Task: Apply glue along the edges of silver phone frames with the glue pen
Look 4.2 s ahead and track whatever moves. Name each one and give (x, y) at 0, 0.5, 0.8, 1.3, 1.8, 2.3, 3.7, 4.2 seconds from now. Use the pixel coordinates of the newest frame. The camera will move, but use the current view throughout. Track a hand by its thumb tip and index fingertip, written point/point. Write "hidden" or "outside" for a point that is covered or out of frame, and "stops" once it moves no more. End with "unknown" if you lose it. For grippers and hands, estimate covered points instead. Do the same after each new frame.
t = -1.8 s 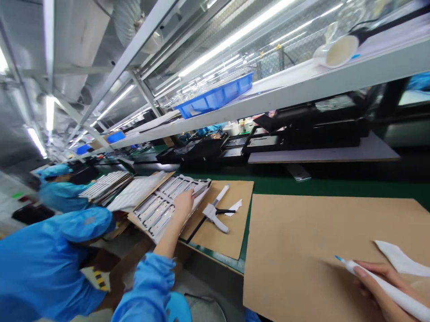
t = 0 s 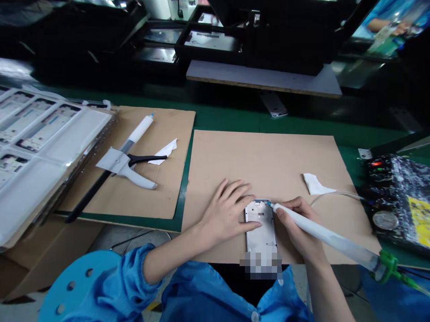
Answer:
white glue pen with blue tip: (331, 238) (333, 239) (333, 239) (334, 238) (336, 238) (336, 237) (364, 253) (361, 273)
silver phone frame: (261, 236) (261, 236) (261, 237) (262, 236) (261, 236) (261, 236) (262, 231) (264, 218)
left hand: (260, 226)/(255, 200) (261, 226)/(255, 200) (260, 225)/(254, 200) (260, 225)/(255, 200) (260, 225)/(254, 200) (261, 225)/(255, 200) (262, 220)/(255, 195) (262, 227)/(262, 206)
right hand: (276, 207)/(282, 211) (277, 206)/(282, 211) (277, 206)/(284, 212) (277, 206)/(284, 211) (277, 206)/(285, 212) (277, 207)/(285, 212) (316, 223)/(316, 225) (295, 248)/(302, 254)

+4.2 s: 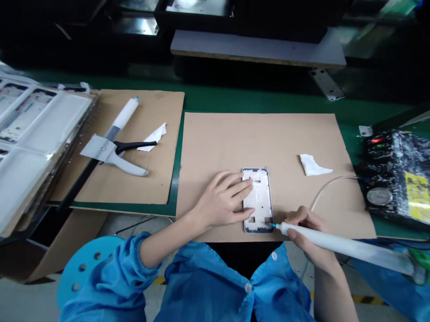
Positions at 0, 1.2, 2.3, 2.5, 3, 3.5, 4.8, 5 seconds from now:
silver phone frame: (257, 199) (256, 190) stops
left hand: (254, 208)/(254, 189) (253, 204)/(253, 181) stops

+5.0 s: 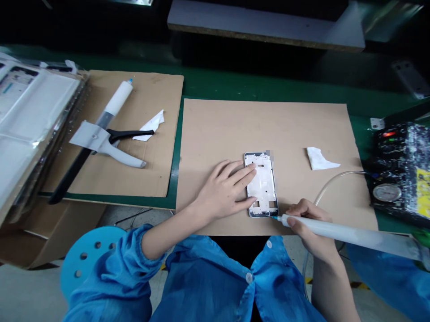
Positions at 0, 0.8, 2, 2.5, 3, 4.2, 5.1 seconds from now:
white glue pen with blue tip: (353, 235) (353, 236) hidden hidden (328, 225) (353, 220) (346, 219)
silver phone frame: (261, 184) (261, 184) (286, 42) stops
silver phone frame: hidden hidden hidden outside outside (264, 215) (264, 215)
left hand: (254, 197)/(256, 174) (256, 197)/(255, 174) (60, 114)/(37, 97) outside outside/(8, 126) (259, 211)/(255, 181) (260, 211)/(256, 180)

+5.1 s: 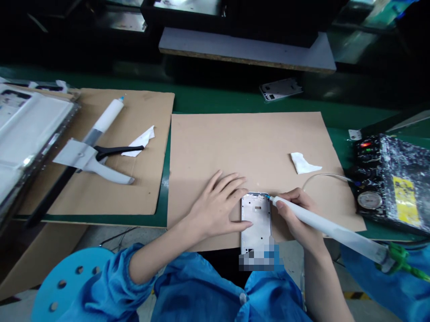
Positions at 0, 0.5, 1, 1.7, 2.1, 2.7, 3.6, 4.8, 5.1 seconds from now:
white glue pen with blue tip: (334, 232) (336, 231) (337, 231) (338, 230) (336, 230) (337, 230) (343, 266) stops
silver phone frame: (257, 230) (257, 230) (256, 230) (256, 230) (256, 230) (257, 230) (254, 205) stops
left hand: (252, 226)/(247, 193) (252, 225)/(247, 193) (252, 225)/(247, 193) (253, 225)/(247, 193) (253, 224)/(247, 193) (252, 225)/(247, 194) (251, 211)/(249, 185) stops
right hand: (274, 200)/(278, 204) (275, 200)/(280, 203) (277, 200)/(281, 205) (278, 201)/(282, 206) (276, 200)/(281, 205) (275, 199)/(280, 204) (277, 241)/(283, 247) stops

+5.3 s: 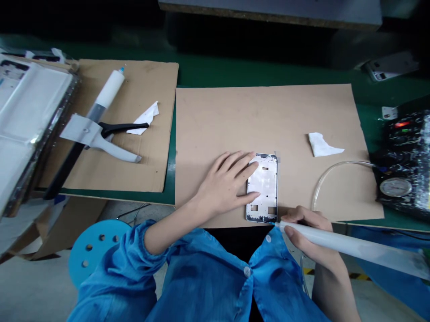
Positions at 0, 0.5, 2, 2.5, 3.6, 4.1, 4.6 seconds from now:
white glue pen with blue tip: (353, 247) (355, 245) (356, 244) (354, 243) hidden (328, 223) (346, 224)
silver phone frame: (262, 188) (263, 187) (263, 187) (263, 187) (282, 11) stops
left hand: (259, 193)/(257, 165) (259, 193)/(259, 165) (259, 194)/(258, 165) (259, 193)/(258, 165) (43, 110)/(19, 92) outside unknown

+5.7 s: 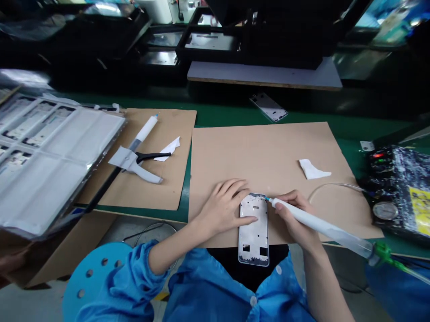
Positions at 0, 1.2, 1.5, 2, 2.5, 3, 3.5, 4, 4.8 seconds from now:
white glue pen with blue tip: (325, 228) (325, 231) (326, 230) (322, 228) (340, 244) (340, 261) (342, 260) (344, 258) (346, 257)
silver phone frame: (254, 229) (254, 229) (254, 229) (254, 228) (254, 215) (254, 206) stops
left hand: (256, 220)/(250, 193) (256, 220)/(250, 193) (257, 221)/(250, 193) (257, 220)/(250, 194) (256, 207)/(249, 182) (255, 199)/(248, 178) stops
right hand: (274, 202)/(277, 203) (273, 202)/(277, 207) (273, 203)/(277, 208) (271, 202)/(275, 205) (286, 216)/(288, 218) (277, 238)/(282, 243) (278, 236)/(285, 244) (280, 234)/(287, 242) (282, 233)/(289, 243)

